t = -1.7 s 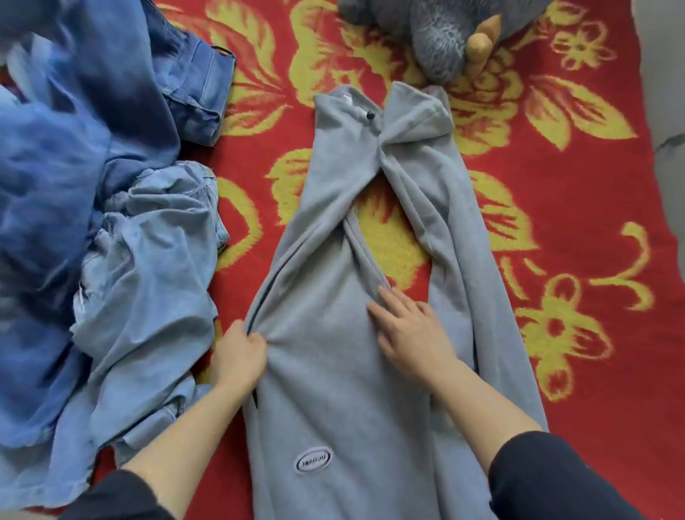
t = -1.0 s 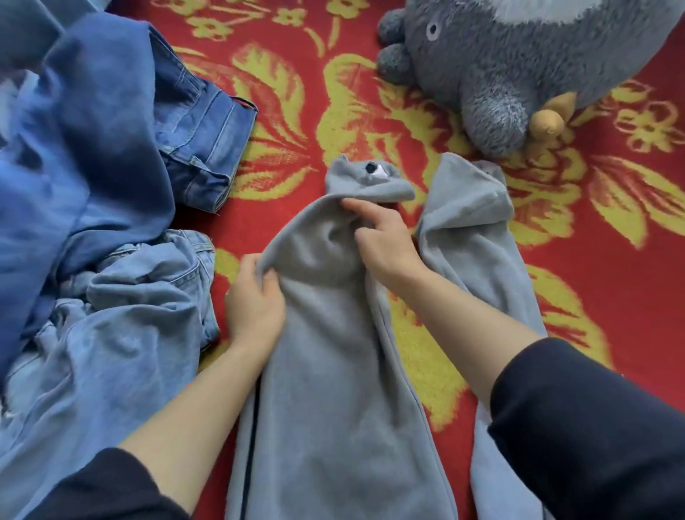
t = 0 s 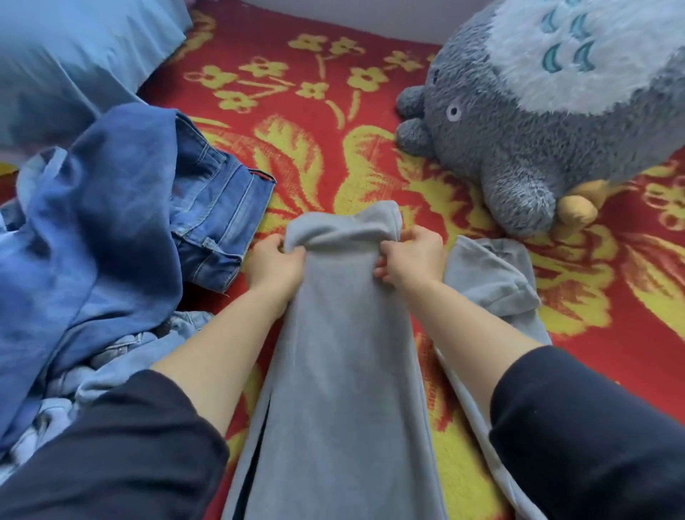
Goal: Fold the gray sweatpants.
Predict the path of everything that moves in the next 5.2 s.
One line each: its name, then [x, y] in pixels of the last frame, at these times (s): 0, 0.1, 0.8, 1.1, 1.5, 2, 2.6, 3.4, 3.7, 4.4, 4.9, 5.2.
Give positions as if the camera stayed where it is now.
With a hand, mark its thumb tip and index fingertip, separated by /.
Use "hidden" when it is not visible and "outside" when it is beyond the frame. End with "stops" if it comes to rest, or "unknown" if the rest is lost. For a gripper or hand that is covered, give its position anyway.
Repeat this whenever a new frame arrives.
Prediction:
gray sweatpants: [359, 429] [360, 422] [389, 441] [388, 464] outside outside outside outside outside outside outside outside
left hand: [301, 249]/[299, 257] [294, 230]/[288, 219] [357, 300]/[364, 230] [357, 296]/[359, 240] [459, 321]/[450, 349] [456, 325]/[424, 289] outside outside outside outside outside outside
right hand: [388, 252]/[387, 251] [376, 240]/[379, 229] [468, 231]/[462, 211] [464, 307]/[461, 274] [556, 369]/[549, 370] [553, 408]/[545, 372] outside outside outside unknown

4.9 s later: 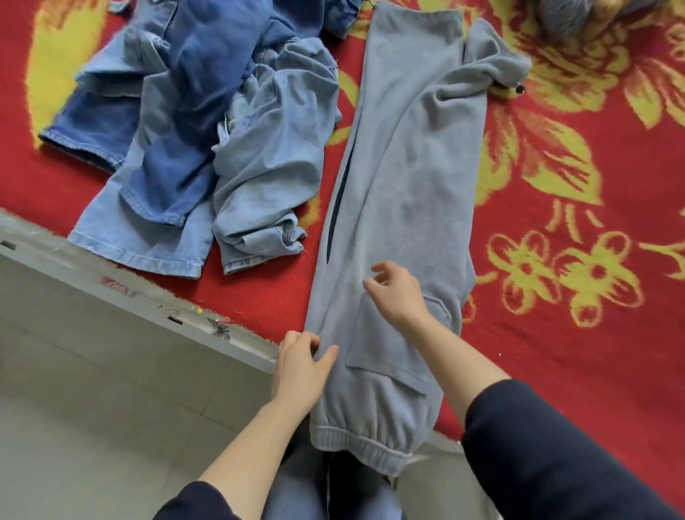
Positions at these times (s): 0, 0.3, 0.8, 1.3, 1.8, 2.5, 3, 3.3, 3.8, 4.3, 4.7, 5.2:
gray sweatpants: [401, 214] [396, 211] [399, 192] [413, 183] [407, 138] [401, 176] [398, 188] [394, 199] [404, 251] [422, 342] [434, 251] [415, 180]
left hand: [333, 343]/[321, 349] [326, 342]/[316, 350] [334, 264]/[325, 261] [394, 137]/[383, 143] [385, 102]/[374, 109] [368, 141]/[355, 148] [354, 235]/[338, 226] [318, 291]/[306, 298] [336, 414]/[329, 401] [377, 490]/[330, 432] [374, 227]/[378, 231] [373, 79]/[378, 81]
right hand: [367, 279]/[372, 269] [359, 230]/[362, 240] [370, 198]/[371, 204] [463, 71]/[464, 86] outside [405, 139]/[416, 111] [428, 274]/[470, 260] [424, 310]/[446, 320] [419, 444]/[420, 444] [498, 504]/[487, 462] [518, 271]/[500, 262] [457, 113]/[454, 120]

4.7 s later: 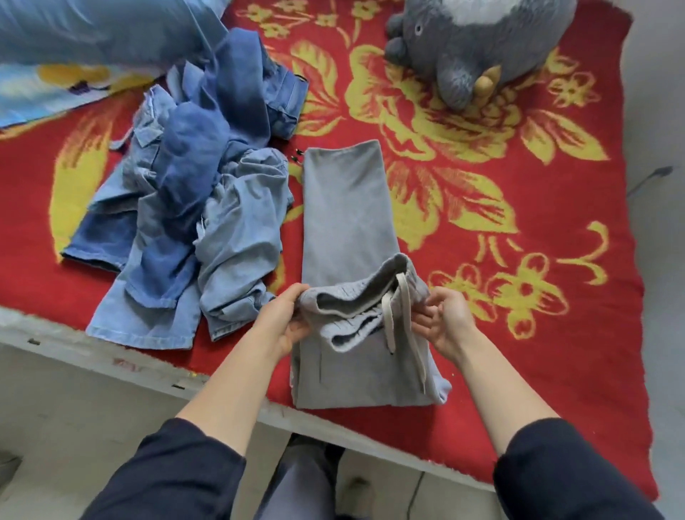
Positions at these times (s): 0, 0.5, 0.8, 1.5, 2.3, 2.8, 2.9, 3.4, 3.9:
gray sweatpants: [359, 300] [351, 242] [353, 239] [350, 240] [379, 336] [372, 290] [370, 289] [368, 300] [366, 307]
left hand: [312, 289]/[314, 292] [307, 175]/[311, 175] [319, 164]/[309, 158] [320, 336]/[325, 298] [359, 410]/[355, 421] [334, 260]/[332, 263] [325, 248]/[330, 250] [346, 251]/[340, 240] [345, 275]/[349, 267]
right hand: [424, 306]/[411, 300] [376, 187]/[376, 191] [370, 174]/[383, 154] [395, 342]/[389, 302] [434, 393]/[440, 393] [407, 252]/[422, 249] [399, 242]/[406, 243] [368, 258]/[372, 240] [374, 282]/[389, 267]

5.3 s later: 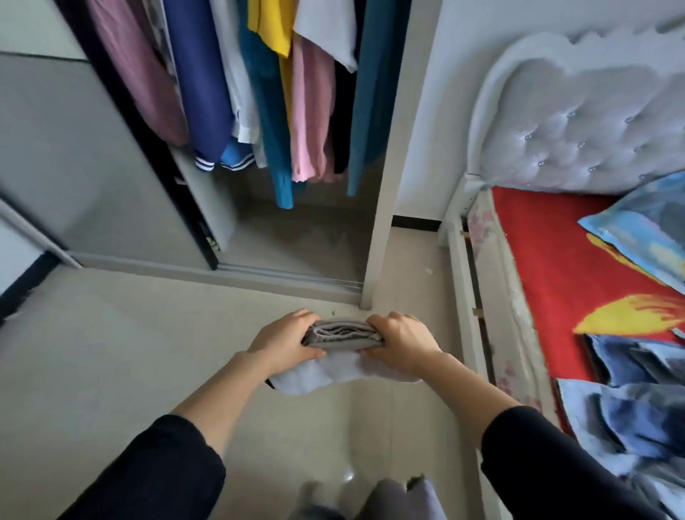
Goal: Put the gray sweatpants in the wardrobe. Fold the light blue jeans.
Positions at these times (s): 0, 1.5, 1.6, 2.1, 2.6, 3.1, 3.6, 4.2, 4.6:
gray sweatpants: [342, 354] [223, 223] [230, 227] [248, 236] [253, 221] [256, 212] [254, 211] [254, 211] hidden
left hand: [326, 348]/[324, 321] [226, 231]/[227, 223] [231, 228]/[231, 219] [242, 262]/[247, 253] [245, 230]/[250, 224] [255, 232]/[252, 216] [263, 243]/[266, 235] [279, 229]/[289, 231] [361, 276]/[374, 280]
right hand: [360, 347]/[371, 330] [241, 229]/[247, 224] [245, 227]/[251, 222] [268, 260]/[266, 251] [270, 236]/[269, 225] [265, 231]/[270, 216] [272, 249]/[279, 241] [278, 244]/[297, 244] [353, 301]/[379, 304]

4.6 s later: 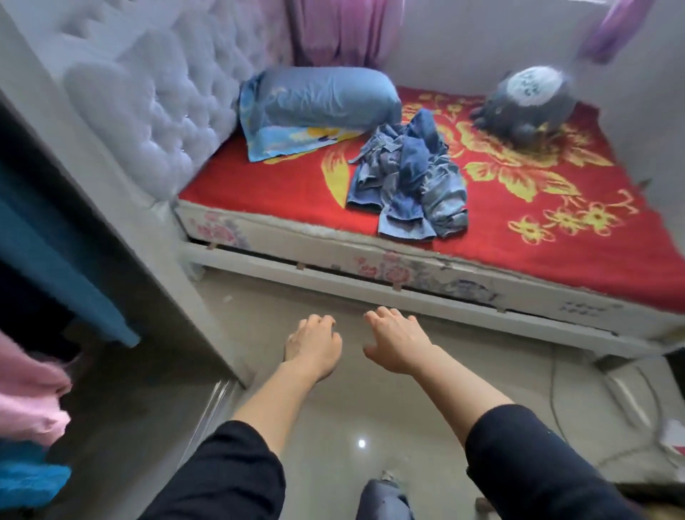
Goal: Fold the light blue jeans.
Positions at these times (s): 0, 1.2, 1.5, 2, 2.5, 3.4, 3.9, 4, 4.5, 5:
light blue ripped jeans: [444, 196] [444, 196] [444, 196] [457, 187] [543, 206] [561, 165] [532, 193] [530, 197] [561, 170] [565, 185]
left hand: [334, 329]/[332, 319] [438, 166]/[436, 170] [444, 185]/[432, 177] [456, 193]/[458, 193] [513, 199]/[507, 198] [592, 185]/[592, 184] [521, 193]/[506, 193] [520, 186]/[509, 190] [542, 158]/[546, 156] [545, 192]/[542, 190]
right hand: [366, 343]/[368, 318] [468, 169]/[469, 168] [460, 181]/[461, 180] [484, 182]/[484, 179] [603, 206]/[601, 209] [581, 134]/[571, 124] [561, 212]/[579, 208] [563, 213]/[580, 222] [609, 161]/[598, 160] [644, 197]/[640, 194]

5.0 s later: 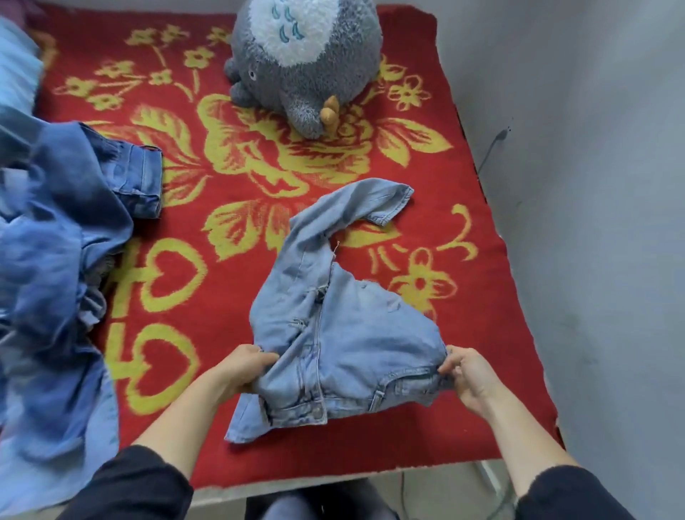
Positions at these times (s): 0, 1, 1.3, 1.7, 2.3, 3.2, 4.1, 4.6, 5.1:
light blue ripped jeans: [326, 316] outside [300, 42] [324, 274] [320, 313] [322, 329] [324, 326] [324, 342] [317, 353]
left hand: [279, 366]/[272, 365] outside outside [251, 309]/[246, 319] [226, 402]/[222, 403] [259, 518]/[272, 478] [252, 443]/[240, 447] [255, 486]/[251, 482] [245, 352]/[226, 340]
right hand: [442, 372]/[436, 359] outside outside [393, 294]/[398, 301] [424, 361]/[428, 370] [387, 447]/[381, 441] [374, 403]/[388, 389] [414, 442]/[420, 437] [314, 331]/[318, 314]

